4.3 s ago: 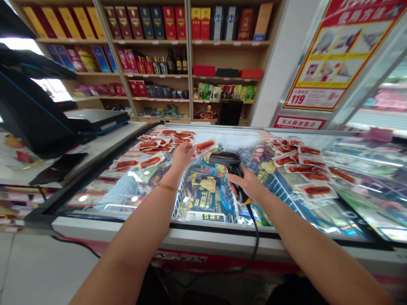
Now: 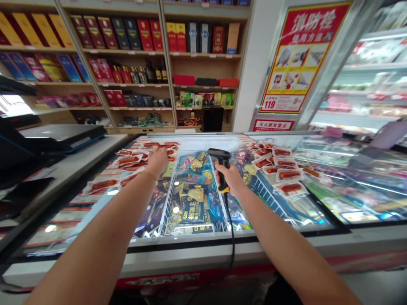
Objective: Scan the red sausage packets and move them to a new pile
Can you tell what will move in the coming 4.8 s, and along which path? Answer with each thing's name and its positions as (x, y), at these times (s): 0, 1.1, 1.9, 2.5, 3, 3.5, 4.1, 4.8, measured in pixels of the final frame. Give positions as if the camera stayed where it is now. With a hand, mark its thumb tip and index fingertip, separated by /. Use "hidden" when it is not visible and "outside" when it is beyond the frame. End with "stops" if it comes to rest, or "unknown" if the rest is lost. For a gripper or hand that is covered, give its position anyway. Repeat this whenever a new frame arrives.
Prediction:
black and yellow barcode scanner: (223, 164) (219, 173) (209, 178) (217, 174) (311, 172) (316, 174) (223, 167) (221, 177)
red sausage packet: hidden (190, 162) (190, 158) (190, 162) (256, 155) (267, 154) hidden hidden
left hand: (164, 156)/(167, 153) (189, 166)/(187, 157) (189, 168)/(186, 154) (191, 172)/(186, 158) (250, 164)/(252, 149) (265, 162)/(263, 147) (168, 164)/(169, 156) (187, 171)/(184, 166)
right hand: (216, 166)/(218, 166) (212, 177)/(215, 175) (202, 187)/(209, 186) (209, 179)/(213, 177) (298, 171)/(302, 171) (302, 172)/(307, 175) (215, 168)/(218, 168) (213, 178)/(216, 180)

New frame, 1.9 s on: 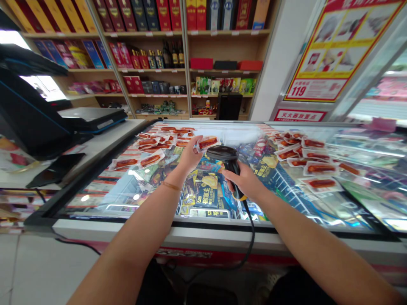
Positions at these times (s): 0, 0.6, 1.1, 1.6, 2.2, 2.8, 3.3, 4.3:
black and yellow barcode scanner: (229, 163) (238, 159) (356, 164) (361, 167) (244, 153) (240, 164) (237, 165) (231, 166)
red sausage packet: (207, 142) (207, 147) (281, 143) (295, 142) hidden hidden hidden hidden
left hand: (205, 153)/(203, 138) (207, 157)/(203, 143) (273, 153)/(277, 136) (291, 152)/(291, 134) (183, 148)/(184, 141) (203, 156)/(199, 151) unknown
right hand: (221, 171)/(227, 171) (229, 164)/(233, 163) (337, 162)/(341, 163) (342, 165)/(347, 168) (235, 153)/(238, 153) (231, 164)/(235, 166) (228, 167)/(232, 167) (225, 173)/(229, 172)

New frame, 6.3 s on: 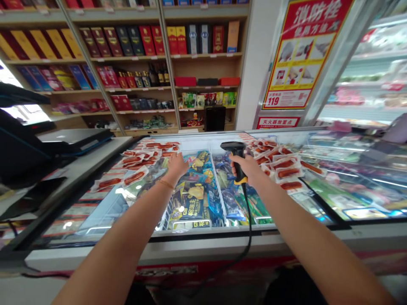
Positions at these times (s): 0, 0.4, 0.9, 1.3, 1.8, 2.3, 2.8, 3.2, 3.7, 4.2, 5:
black and yellow barcode scanner: (237, 156) (220, 170) (221, 170) (219, 170) (218, 173) (214, 174) (206, 178) (208, 177) (271, 169) (306, 170) (211, 174)
red sausage packet: hidden hidden (186, 158) (193, 167) (192, 170) (190, 165) (187, 159) (189, 160) (232, 161) (267, 159) (257, 168)
red sausage packet: (134, 177) (134, 177) (134, 177) (134, 177) (134, 177) (134, 177) (134, 177) (134, 177) (134, 177) (134, 177) (167, 172)
left hand: (187, 161)/(182, 154) (173, 158)/(173, 156) (181, 160)/(182, 157) (191, 167)/(183, 159) (185, 173)/(185, 161) unknown
right hand: (230, 158)/(232, 159) (212, 170)/(215, 171) (214, 171)/(216, 171) (212, 172)/(215, 172) (210, 175)/(213, 175) (207, 178)/(211, 178) (201, 186)/(204, 185) (203, 184)/(206, 182) (261, 170)/(266, 170) (292, 170)/(300, 171) (203, 175)/(206, 175)

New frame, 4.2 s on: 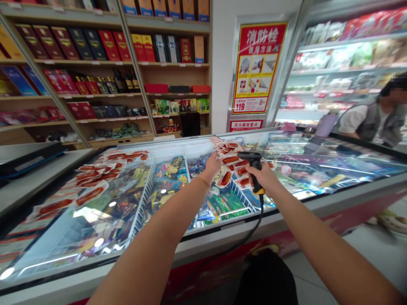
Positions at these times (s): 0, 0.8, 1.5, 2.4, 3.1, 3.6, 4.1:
black and yellow barcode scanner: (254, 166) (176, 180) (183, 179) (173, 184) (172, 185) (189, 175) (256, 160)
red sausage packet: (230, 160) (222, 170) stops
red sausage packet: (90, 196) (132, 184) (161, 175) (152, 166) (154, 168) (164, 167) (224, 157)
left hand: (221, 159)/(220, 153) (98, 195)/(94, 199) (166, 182)/(158, 177) (153, 170)/(151, 169) (152, 170)/(152, 170) (161, 171)/(160, 171) (222, 158)/(219, 152)
right hand: (245, 168)/(251, 168) (167, 183)/(171, 181) (175, 182)/(180, 180) (165, 190)/(172, 187) (165, 192)/(172, 191) (182, 178)/(187, 178) (245, 159)/(251, 160)

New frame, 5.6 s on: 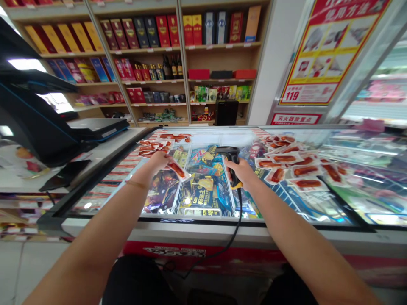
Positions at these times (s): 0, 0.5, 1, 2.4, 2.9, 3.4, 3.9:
black and yellow barcode scanner: (232, 162) (231, 162) (222, 166) (331, 158) (239, 153) (234, 161) (233, 162)
red sausage packet: (177, 170) (208, 157) (204, 150) hidden hidden hidden hidden
left hand: (176, 161)/(172, 160) (201, 157)/(200, 157) (197, 151)/(199, 153) unknown
right hand: (222, 161)/(228, 162) (222, 163)/(227, 162) (215, 171)/(218, 170) (314, 157)/(321, 159) (231, 154)/(235, 154) (226, 162)/(230, 163) (224, 163)/(228, 165)

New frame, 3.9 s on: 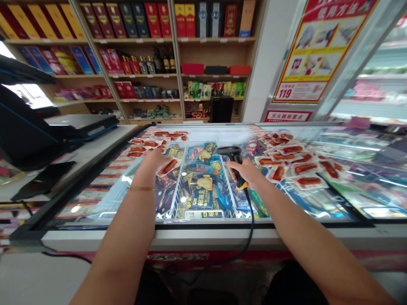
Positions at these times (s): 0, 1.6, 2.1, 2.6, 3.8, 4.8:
black and yellow barcode scanner: (235, 162) (229, 166) (225, 164) (222, 165) (308, 153) (239, 152)
red sausage packet: (169, 167) (181, 150) (186, 147) hidden hidden hidden
left hand: (172, 160)/(165, 157) (183, 159)/(181, 148) (183, 157)/(183, 145) unknown
right hand: (226, 163)/(230, 164) (221, 168)/(226, 168) (217, 170)/(223, 171) (216, 174)/(220, 173) (294, 152)/(299, 156) (230, 151)/(235, 154)

